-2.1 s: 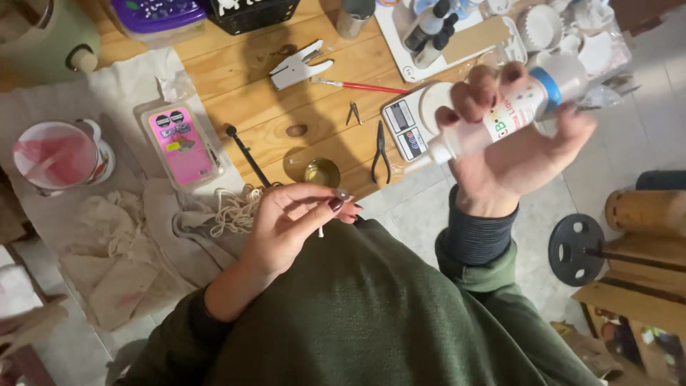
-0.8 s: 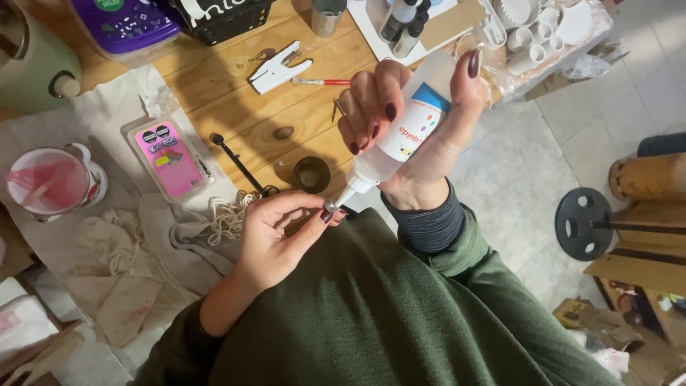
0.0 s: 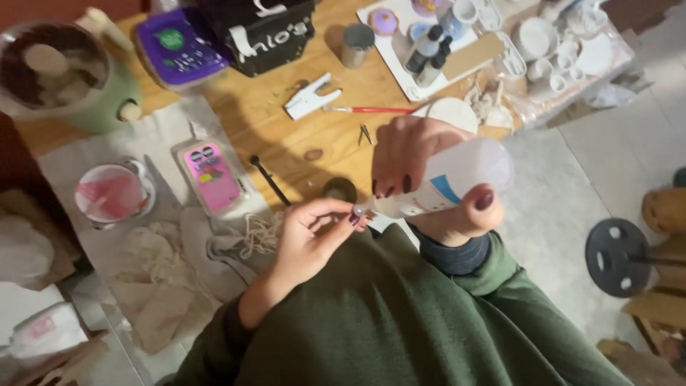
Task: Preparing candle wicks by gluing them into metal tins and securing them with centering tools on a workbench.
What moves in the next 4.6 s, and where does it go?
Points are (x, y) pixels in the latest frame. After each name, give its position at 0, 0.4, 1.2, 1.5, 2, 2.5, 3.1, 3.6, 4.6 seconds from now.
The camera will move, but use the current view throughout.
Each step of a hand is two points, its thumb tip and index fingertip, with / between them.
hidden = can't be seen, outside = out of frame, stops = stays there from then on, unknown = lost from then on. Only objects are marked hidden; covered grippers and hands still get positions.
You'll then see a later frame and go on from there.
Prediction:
clear glue bottle: (442, 182) (438, 170) (431, 141) (432, 147) (431, 150) (443, 171) (435, 144) (433, 149) (437, 154)
right hand: (482, 209)/(412, 191) (516, 168)/(424, 171) (517, 83)/(428, 143) (516, 85)/(434, 149) (515, 88)/(431, 141) (549, 124)/(426, 174) (517, 86)/(436, 147) (510, 89)/(434, 150) (511, 96)/(438, 155)

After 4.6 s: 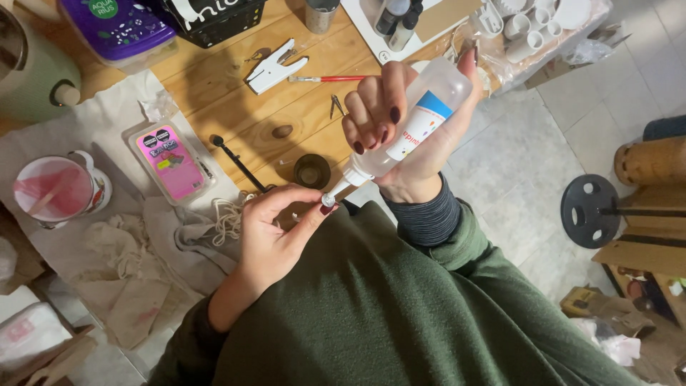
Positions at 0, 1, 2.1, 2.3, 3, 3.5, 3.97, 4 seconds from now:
clear glue bottle: (409, 125) (407, 133) (398, 155) (417, 129) (331, 79) (303, 101) (296, 91) (296, 91)
white wick with metal tab: (326, 202) (324, 201) (314, 203) (314, 199) (266, 189) (258, 194) (291, 143) (291, 136)
left hand: (323, 205)/(322, 196) (322, 203)/(319, 194) (315, 203)/(311, 195) (312, 200)/(309, 194) (245, 174)/(251, 169) (237, 186)/(242, 182) (278, 145)/(279, 135) (280, 142)/(282, 132)
right hand: (485, 55)/(409, 127) (489, 60)/(407, 132) (513, 97)/(391, 146) (508, 80)/(400, 136) (353, 92)/(327, 93) (296, 114)/(300, 93) (297, 153)/(294, 123) (299, 148)/(296, 125)

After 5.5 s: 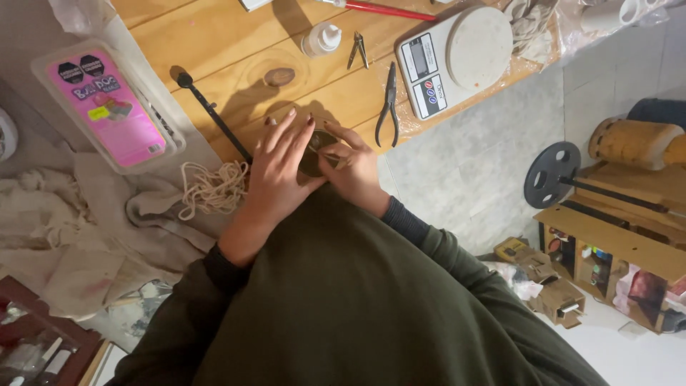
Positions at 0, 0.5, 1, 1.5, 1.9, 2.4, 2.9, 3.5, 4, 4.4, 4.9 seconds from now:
white wick with metal tab: (325, 154) (325, 152) (325, 152) (324, 150) (323, 151) (324, 146) (321, 140) stops
black needle-nose pliers: (389, 102) (389, 102) (389, 102) (389, 102) (389, 102) (389, 102) (388, 102) (346, 188) (322, 180) (316, 171) (313, 171)
left hand: (325, 177)/(313, 123) (324, 177)/(310, 118) (324, 177)/(308, 117) (322, 177)/(308, 118) (322, 177)/(308, 118) (324, 177)/(305, 116) (337, 168)/(297, 121) (356, 238)/(366, 223) (318, 217)/(315, 208) (316, 194)/(312, 182) (314, 189)/(308, 182)
right hand: (323, 158)/(323, 149) (322, 157)/(322, 149) (320, 157)/(321, 148) (320, 157)/(321, 149) (320, 157)/(321, 149) (325, 152)/(326, 136) (395, 132)/(400, 127) (386, 210)/(383, 204) (342, 199)/(339, 188) (326, 180)/(323, 170) (330, 178)/(324, 167)

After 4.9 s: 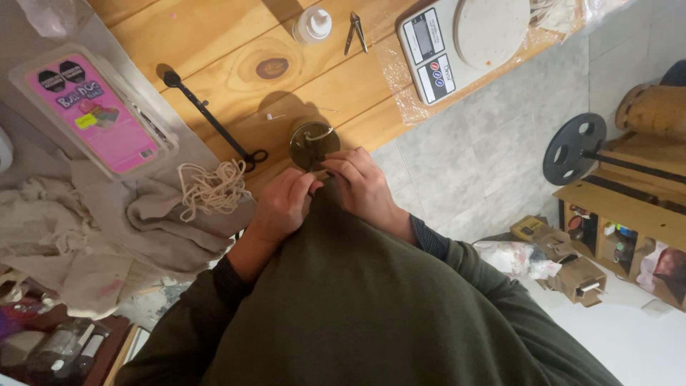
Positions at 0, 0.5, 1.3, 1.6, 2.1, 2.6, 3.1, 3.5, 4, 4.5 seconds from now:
white wick with metal tab: (317, 136) (317, 136) (317, 136) (317, 136) (317, 136) (317, 136) (317, 136) (317, 136) (317, 136) (328, 146)
gold metal tin: (314, 145) (314, 145) (314, 145) (314, 145) (314, 145) (314, 145) (314, 145) (314, 145) (314, 145) (329, 150)
black needle-nose pliers: (317, 166) (319, 167) (320, 167) (320, 167) (320, 166) (321, 167) (352, 182) (403, 116) (390, 83) (392, 91)
left hand: (319, 185)/(312, 177) (319, 183)/(313, 175) (320, 180)/(314, 174) (319, 182)/(316, 176) (317, 180)/(314, 175) (317, 181)/(315, 175) (361, 227)/(347, 216) (376, 198)/(395, 182) (273, 174)/(275, 156) (273, 178)/(275, 163)
right hand: (334, 173)/(328, 162) (333, 171)/(327, 160) (334, 169)/(327, 160) (335, 167)/(327, 157) (335, 166)/(327, 156) (335, 166)/(327, 157) (390, 212)/(373, 194) (408, 125)/(409, 113) (389, 95)/(399, 83) (322, 174)/(329, 115)

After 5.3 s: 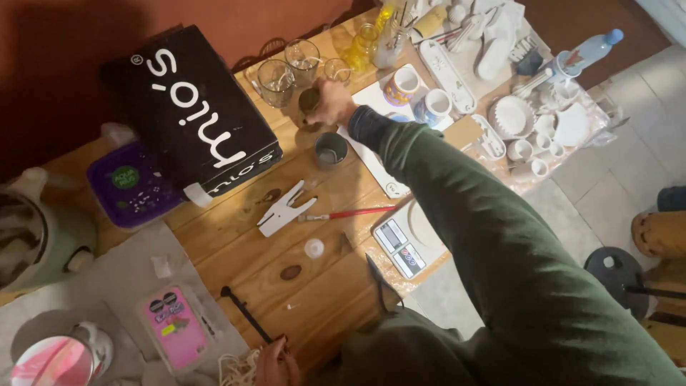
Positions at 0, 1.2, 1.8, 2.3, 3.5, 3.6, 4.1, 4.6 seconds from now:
clear glue bottle: (314, 249) (314, 249) (314, 249) (314, 249) (314, 249) (314, 249) (330, 272) outside
gold metal tin: (311, 102) hidden hidden hidden hidden hidden hidden (328, 258)
silver metal tin: (330, 150) (355, 323) (337, 342) (335, 359) stops
white wick with metal tab: hidden (349, 328) (337, 344) (336, 372) outside (327, 385) outside outside
left hand: (285, 349)/(282, 337) outside/(287, 385) outside (327, 379)/(340, 381) outside/(326, 375) outside/(322, 378) outside outside
right hand: (309, 118)/(316, 88) (353, 349)/(349, 309) (346, 373)/(345, 353) outside/(352, 380) outside outside (326, 292)/(330, 266) outside

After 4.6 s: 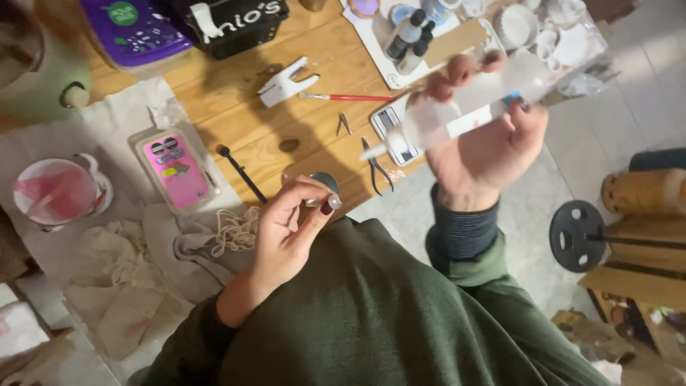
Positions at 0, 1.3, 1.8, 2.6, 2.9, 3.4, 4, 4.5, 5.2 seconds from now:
clear glue bottle: (466, 105) (482, 204) (483, 259) (474, 262) (462, 242) (451, 177) (451, 179) (458, 187) (450, 188)
white wick with metal tab: (332, 203) (354, 229) (357, 229) (352, 227) (350, 227) (349, 231) stops
left hand: (329, 208)/(329, 199) (352, 234)/(353, 226) (352, 232)/(355, 226) (346, 230)/(349, 224) (345, 231)/(348, 225) (345, 236)/(345, 227) stops
right hand: (519, 107)/(483, 77) (634, 186)/(467, 210) (607, 296)/(447, 243) (563, 287)/(431, 247) (565, 253)/(431, 236) (554, 120)/(462, 172) (549, 119)/(461, 176) (564, 137)/(465, 186) (550, 134)/(459, 188)

